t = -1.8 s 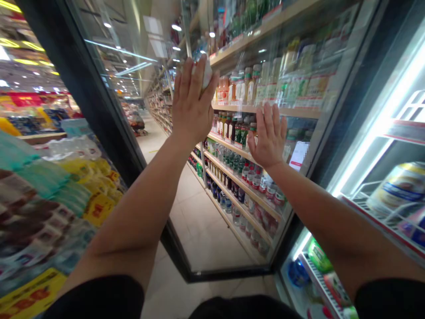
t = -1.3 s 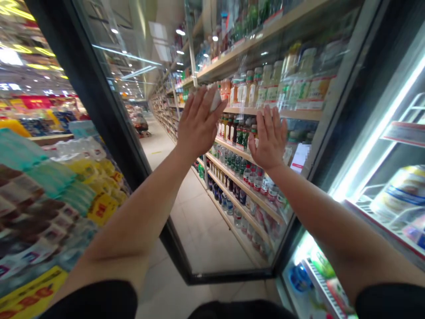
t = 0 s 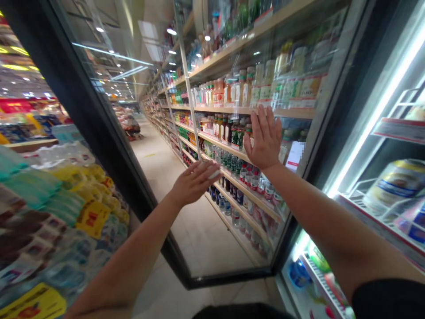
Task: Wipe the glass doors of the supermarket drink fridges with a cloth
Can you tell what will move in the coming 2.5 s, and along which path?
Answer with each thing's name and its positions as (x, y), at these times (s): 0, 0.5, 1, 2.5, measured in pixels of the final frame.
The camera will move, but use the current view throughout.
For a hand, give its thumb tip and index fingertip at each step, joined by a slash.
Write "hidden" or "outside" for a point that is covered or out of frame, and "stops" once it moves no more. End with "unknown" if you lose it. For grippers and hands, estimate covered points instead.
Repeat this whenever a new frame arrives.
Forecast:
crumpled whitish cloth: (210, 172) (178, 160) (159, 155) (183, 129)
black-framed glass fridge door: (216, 144) (215, 146) (212, 143) (197, 134)
left hand: (207, 180)/(224, 176) (188, 172)/(196, 159) (177, 169)/(177, 153) (185, 164)/(171, 124)
right hand: (247, 136)/(251, 111) (247, 136)/(252, 112) (247, 136)/(252, 113) (186, 157)/(180, 138)

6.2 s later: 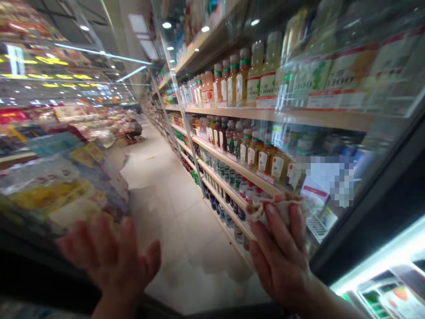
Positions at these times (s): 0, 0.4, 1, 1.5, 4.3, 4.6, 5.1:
crumpled whitish cloth: (278, 211) (259, 194) (203, 235) (181, 265) hidden hidden hidden
black-framed glass fridge door: hidden (171, 204) (141, 217) (153, 216) hidden hidden hidden
right hand: (260, 243)/(247, 227) (251, 237)/(225, 224) (205, 266)/(178, 252) (182, 272)/(157, 256) unknown

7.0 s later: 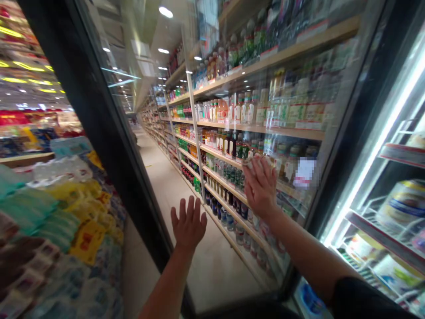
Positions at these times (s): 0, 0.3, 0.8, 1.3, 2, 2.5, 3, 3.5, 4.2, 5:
crumpled whitish cloth: (256, 166) (238, 201) (234, 188) (261, 177) (294, 203) (301, 194) (247, 197) (224, 196) (207, 227) (186, 217)
left hand: (203, 211)/(199, 200) (203, 212)/(199, 200) (204, 211)/(199, 198) (204, 210)/(199, 198) (204, 210)/(199, 199) (203, 214)/(200, 201) (205, 217)/(200, 203) (205, 218)/(200, 203) (210, 232)/(224, 229) (196, 218)/(197, 205)
right hand: (248, 185)/(242, 171) (237, 209)/(227, 200) (231, 204)/(222, 193) (256, 191)/(252, 178) (285, 205)/(288, 195) (290, 200)/(296, 187) (244, 210)/(235, 201) (223, 213)/(212, 202) (240, 210)/(239, 195) (240, 213)/(236, 200)

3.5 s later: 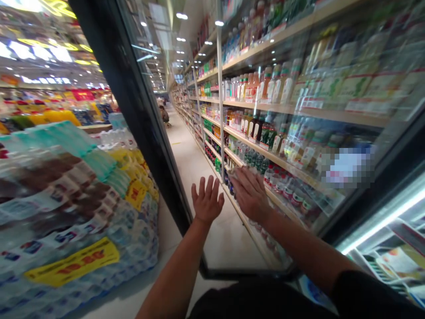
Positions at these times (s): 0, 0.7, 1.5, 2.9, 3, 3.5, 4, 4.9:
crumpled whitish cloth: (242, 176) (222, 201) (204, 188) (222, 173) (223, 170) (264, 160) (267, 167) (254, 172)
black-framed glass fridge door: (256, 144) (252, 143) (249, 141) (254, 137) (254, 137) (261, 135) (259, 137) (284, 150)
left hand: (222, 193)/(219, 179) (225, 206)/(238, 206) (213, 191)/(215, 180) (228, 184)/(234, 171) (225, 179)/(231, 166) (264, 173)/(284, 158) (270, 180)/(278, 165) (212, 151)/(199, 120)
right hand: (238, 191)/(229, 179) (256, 192)/(257, 178) (256, 196)/(253, 182) (292, 178)/(310, 161) (293, 175)/(311, 158) (293, 178)/(311, 161) (292, 186)/(302, 172) (264, 179)/(253, 165)

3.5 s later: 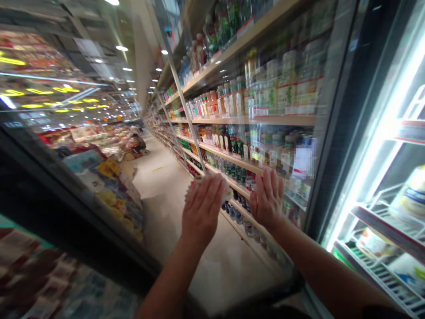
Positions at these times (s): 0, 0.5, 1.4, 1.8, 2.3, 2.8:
crumpled whitish cloth: (210, 189) (220, 193) (202, 205) (179, 193) (181, 203) (201, 202)
black-framed glass fridge door: (209, 159) (208, 162) (228, 173) (207, 185) (181, 200) (170, 190)
left hand: (216, 201)/(227, 183) (226, 205)/(228, 189) (143, 198)/(117, 169) (144, 201)/(122, 173) (138, 210)/(117, 175) (141, 197)/(118, 169)
right hand: (253, 194)/(259, 176) (253, 203)/(253, 189) (216, 208)/(196, 199) (194, 202)/(168, 191) (199, 212)/(169, 206) (209, 217)/(189, 207)

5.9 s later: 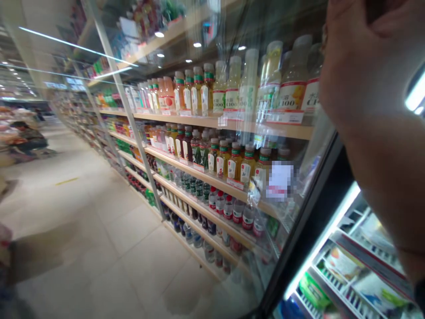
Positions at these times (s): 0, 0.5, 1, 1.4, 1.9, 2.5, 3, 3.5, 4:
crumpled whitish cloth: hidden outside hidden hidden hidden hidden (32, 268) (59, 257) (35, 218)
black-framed glass fridge door: hidden (117, 197) (38, 245) hidden (68, 257) (117, 203) (154, 200) (147, 202) (154, 192)

